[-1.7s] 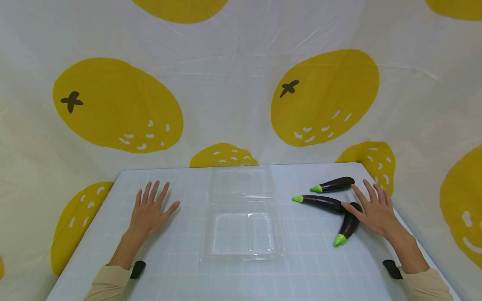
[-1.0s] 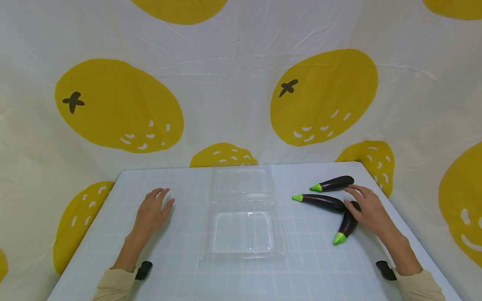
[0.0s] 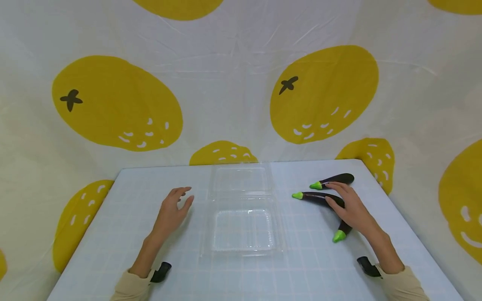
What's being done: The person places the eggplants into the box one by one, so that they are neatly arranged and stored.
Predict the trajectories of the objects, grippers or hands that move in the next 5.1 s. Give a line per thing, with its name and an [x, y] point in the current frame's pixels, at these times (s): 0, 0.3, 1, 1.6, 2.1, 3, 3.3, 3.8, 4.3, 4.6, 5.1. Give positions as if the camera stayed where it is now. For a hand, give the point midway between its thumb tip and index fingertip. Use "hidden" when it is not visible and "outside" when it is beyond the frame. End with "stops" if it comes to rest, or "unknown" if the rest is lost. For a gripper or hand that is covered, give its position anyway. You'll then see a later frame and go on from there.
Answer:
purple eggplant with green stem: [320, 198] [320, 198] [320, 198] [320, 198] [318, 198] [318, 198] [317, 197] [312, 194] [304, 193] [298, 191] [287, 192]
left hand: [189, 195] [193, 195] [205, 196] [205, 199] [207, 200] stops
right hand: [328, 194] [323, 194] [312, 194] [308, 197] [311, 199] [312, 199] [312, 197] [308, 194] [301, 193] [295, 192] [283, 192]

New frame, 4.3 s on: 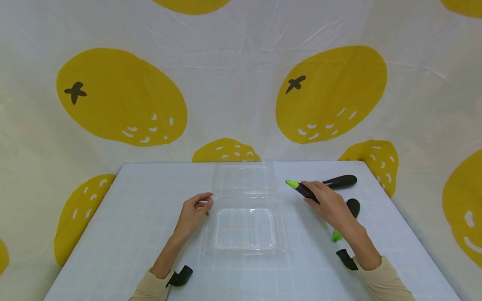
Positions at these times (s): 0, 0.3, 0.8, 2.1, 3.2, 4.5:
purple eggplant with green stem: [309, 193] [303, 192] [293, 192] [259, 210] [244, 232] [243, 241]
right hand: [305, 193] [299, 192] [288, 192] [253, 205] [235, 235] [234, 242]

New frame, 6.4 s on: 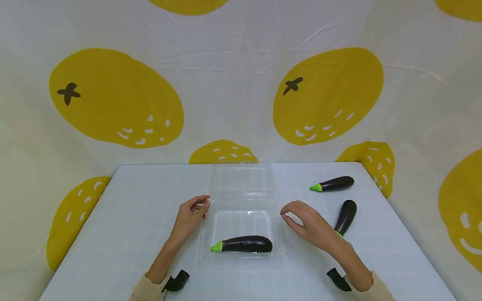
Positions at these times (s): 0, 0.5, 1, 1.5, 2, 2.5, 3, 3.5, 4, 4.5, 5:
purple eggplant with green stem: [344, 219] [344, 219] [344, 219] [344, 219] [344, 219] [344, 223] [350, 226] [348, 225] [345, 219] [341, 212] [333, 207]
right hand: [282, 220] [297, 216] [313, 214] [329, 213] [339, 215] [345, 220] [349, 225] [350, 228] [344, 222] [341, 216] [334, 209]

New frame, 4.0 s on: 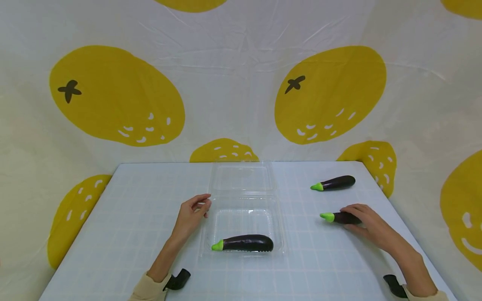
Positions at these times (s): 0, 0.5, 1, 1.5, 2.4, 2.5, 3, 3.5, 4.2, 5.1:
purple eggplant with green stem: [346, 218] [342, 212] [335, 206] [326, 203] [303, 198] [300, 198] [285, 197] [268, 199] [255, 210] [249, 223]
right hand: [345, 222] [342, 215] [335, 208] [328, 204] [305, 198] [302, 198] [286, 198] [268, 201] [251, 212] [243, 225]

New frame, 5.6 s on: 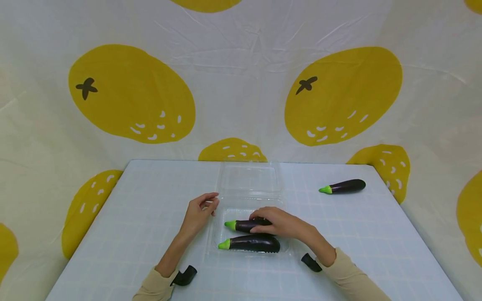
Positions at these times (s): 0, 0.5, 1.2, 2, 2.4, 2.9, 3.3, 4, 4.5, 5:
right hand: [249, 229] [249, 228] [268, 214] [293, 203] [307, 200] [321, 195] [330, 191] [338, 190] stops

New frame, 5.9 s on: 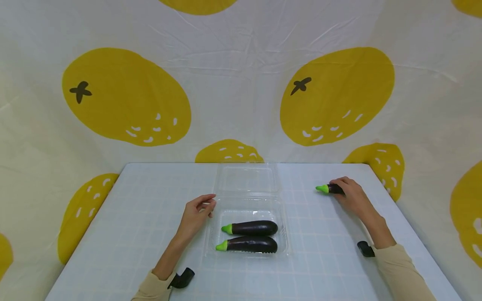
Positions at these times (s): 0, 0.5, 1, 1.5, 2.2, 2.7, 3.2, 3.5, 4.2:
purple eggplant with green stem: [340, 188] [337, 188] [335, 192] [331, 195] [319, 196] [307, 195] [291, 195] [281, 195] [258, 197]
right hand: [335, 191] [334, 189] [332, 189] [328, 190] [317, 191] [306, 192] [286, 193] [275, 194] [252, 201]

